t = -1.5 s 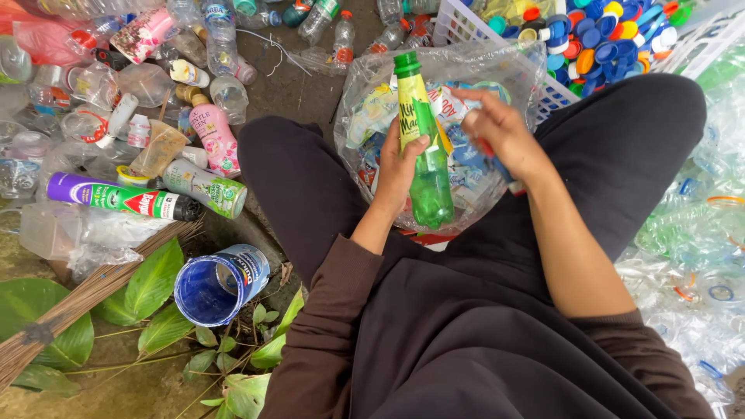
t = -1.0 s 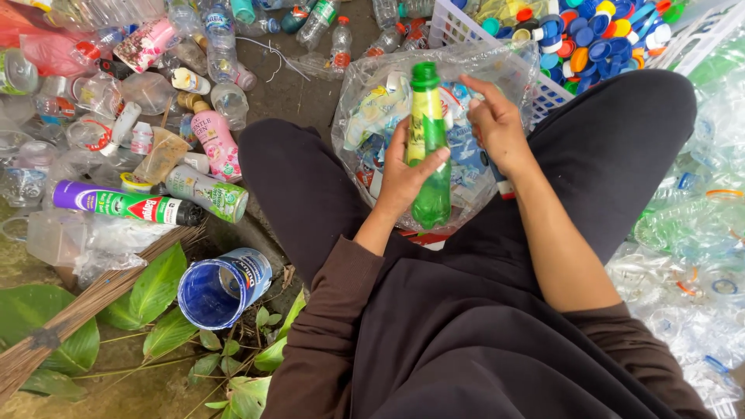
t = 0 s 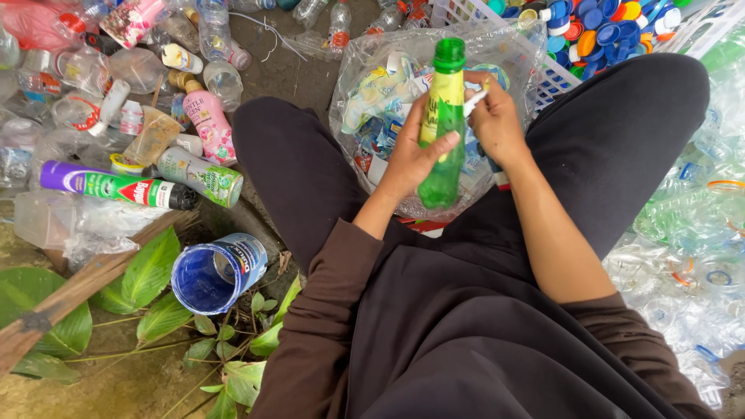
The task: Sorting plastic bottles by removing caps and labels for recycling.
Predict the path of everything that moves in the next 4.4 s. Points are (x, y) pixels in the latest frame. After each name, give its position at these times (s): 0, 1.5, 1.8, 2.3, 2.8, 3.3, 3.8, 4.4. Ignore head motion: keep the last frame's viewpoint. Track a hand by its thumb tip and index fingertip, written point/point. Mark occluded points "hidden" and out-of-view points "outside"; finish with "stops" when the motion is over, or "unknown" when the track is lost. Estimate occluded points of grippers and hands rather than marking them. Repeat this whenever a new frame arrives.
green plastic bottle with yellow label: (443, 126) (423, 122) (422, 122) (425, 131) (427, 134) (420, 132) stops
red and blue utility knife: (498, 175) (456, 131) (464, 127) (476, 120) (495, 109) (485, 162) (454, 125) (494, 137)
left hand: (452, 132)/(434, 85) (409, 103)/(404, 87) (404, 104)/(408, 90) (424, 109)/(411, 90) (417, 115)/(418, 96) (411, 108)/(410, 91) (422, 110)/(415, 94) (417, 112)/(398, 93)
right hand: (469, 102)/(456, 78) (449, 130)/(437, 109) (473, 102)/(464, 80) (453, 117)/(454, 116) (482, 100)/(489, 105) (471, 108)/(478, 95) (443, 125)/(446, 83) (482, 84)/(480, 48)

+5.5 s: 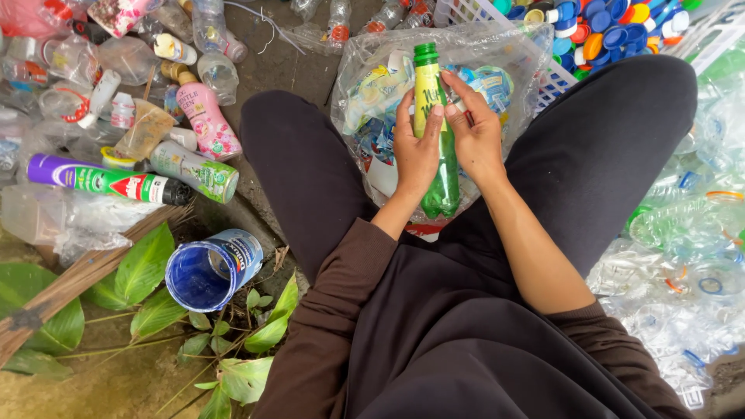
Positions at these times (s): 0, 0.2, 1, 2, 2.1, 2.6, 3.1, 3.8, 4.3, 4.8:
red and blue utility knife: (468, 119) (493, 132) (463, 117) hidden hidden (467, 118) (466, 118) (464, 118) stops
right hand: (449, 111)/(448, 76) (484, 89)/(490, 54) (453, 120)/(451, 73) (469, 93)/(471, 63) (492, 83)/(496, 51) (452, 118)/(441, 86) (467, 97)/(460, 69) (448, 118)/(442, 84) (466, 96)/(462, 68) (451, 109)/(443, 66)

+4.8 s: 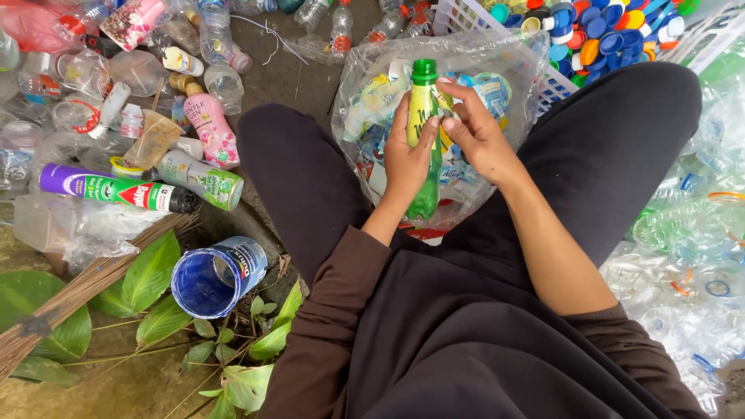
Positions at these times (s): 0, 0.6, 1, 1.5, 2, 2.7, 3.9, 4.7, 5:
red and blue utility knife: (453, 120) (454, 123) hidden hidden hidden (470, 160) (454, 140) (483, 164) (480, 158)
left hand: (440, 116)/(413, 87) (442, 117)/(410, 85) (441, 114)/(407, 83) (446, 137)/(423, 94) (418, 123)/(415, 107) (436, 128)/(403, 99) (441, 138)/(404, 101) (435, 124)/(398, 113) (429, 115)/(410, 97)
right hand: (444, 115)/(435, 73) (446, 121)/(439, 84) (447, 108)/(436, 80) (451, 104)/(445, 78) (458, 101)/(452, 72) (455, 115)/(439, 91) (447, 145)/(440, 106) (465, 120)/(446, 98) (451, 132)/(444, 95)

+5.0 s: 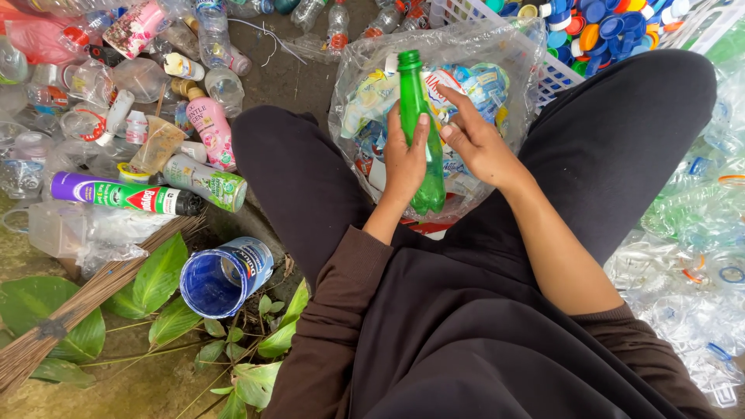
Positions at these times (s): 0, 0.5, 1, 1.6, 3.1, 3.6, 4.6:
green plastic bottle with yellow label: (420, 133) (429, 133) (422, 134) (424, 132) (408, 132) (403, 131) (410, 131)
red and blue utility knife: (479, 152) (475, 142) (471, 133) hidden (439, 145) (442, 132) (442, 141)
left hand: (425, 111)/(406, 94) (433, 113)/(412, 94) (429, 121)/(407, 100) (442, 124)/(412, 99) (393, 107)/(396, 93) (388, 110)/(388, 96) (397, 108)/(394, 94)
right hand: (448, 127)/(440, 90) (445, 113)/(435, 87) (462, 99)/(452, 69) (454, 104)/(443, 81) (430, 153)/(418, 119) (435, 135)/(423, 107) (431, 149)/(419, 119)

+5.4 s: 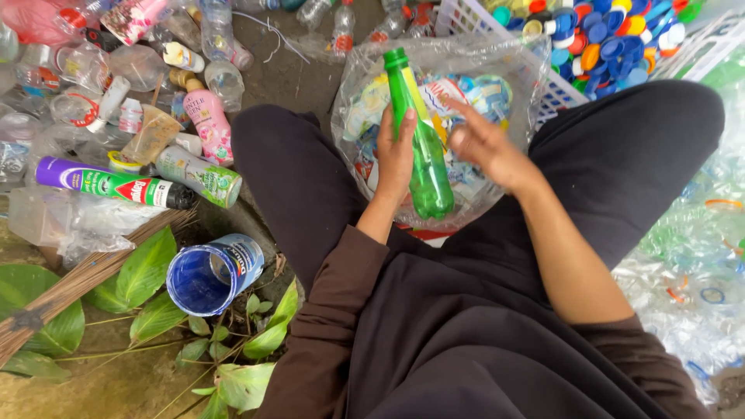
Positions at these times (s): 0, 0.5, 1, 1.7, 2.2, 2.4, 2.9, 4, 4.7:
green plastic bottle with yellow label: (418, 135) (423, 131) (425, 130) (417, 132) (421, 130) (420, 139) (419, 133) (423, 136) (433, 139)
left hand: (413, 112)/(410, 96) (449, 137)/(404, 94) (435, 133)/(422, 102) (411, 111)/(408, 93) (412, 110)/(402, 92) (411, 120)/(410, 100) (414, 112)/(403, 92) (431, 122)/(404, 95) (411, 122)/(440, 115)
right hand: (456, 131)/(447, 90) (450, 130)/(437, 107) (458, 112)/(449, 91) (438, 145)/(429, 111) (446, 128)/(435, 103) (478, 103)/(473, 77) (447, 142)/(434, 110) (451, 138)/(437, 114) (467, 107)/(460, 85)

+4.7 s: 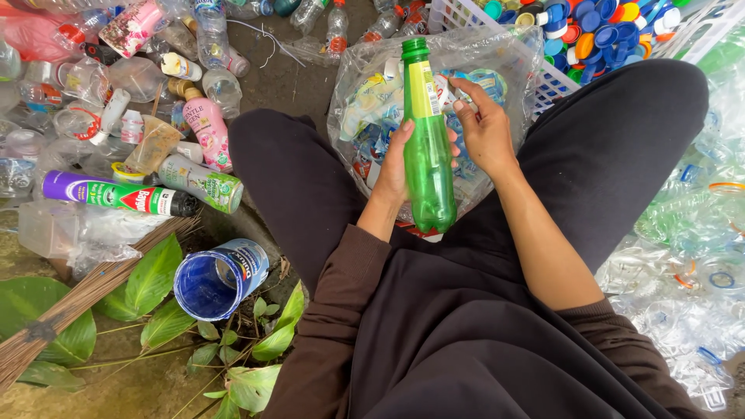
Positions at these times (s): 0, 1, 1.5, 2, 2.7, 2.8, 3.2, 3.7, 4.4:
left hand: (404, 121)/(432, 112) (419, 109)/(394, 86) (420, 109)/(399, 86) (419, 108)/(399, 88) (414, 123)/(436, 107) (407, 123)/(435, 111) (411, 113)/(399, 89) (419, 118)/(396, 93) (418, 118)/(395, 92)
right hand: (459, 103)/(451, 81) (436, 130)/(425, 105) (443, 137)/(437, 99) (438, 134)/(427, 104) (461, 109)/(454, 85) (469, 106)/(463, 82) (443, 133)/(435, 98) (439, 128)/(428, 105) (442, 130)/(430, 103)

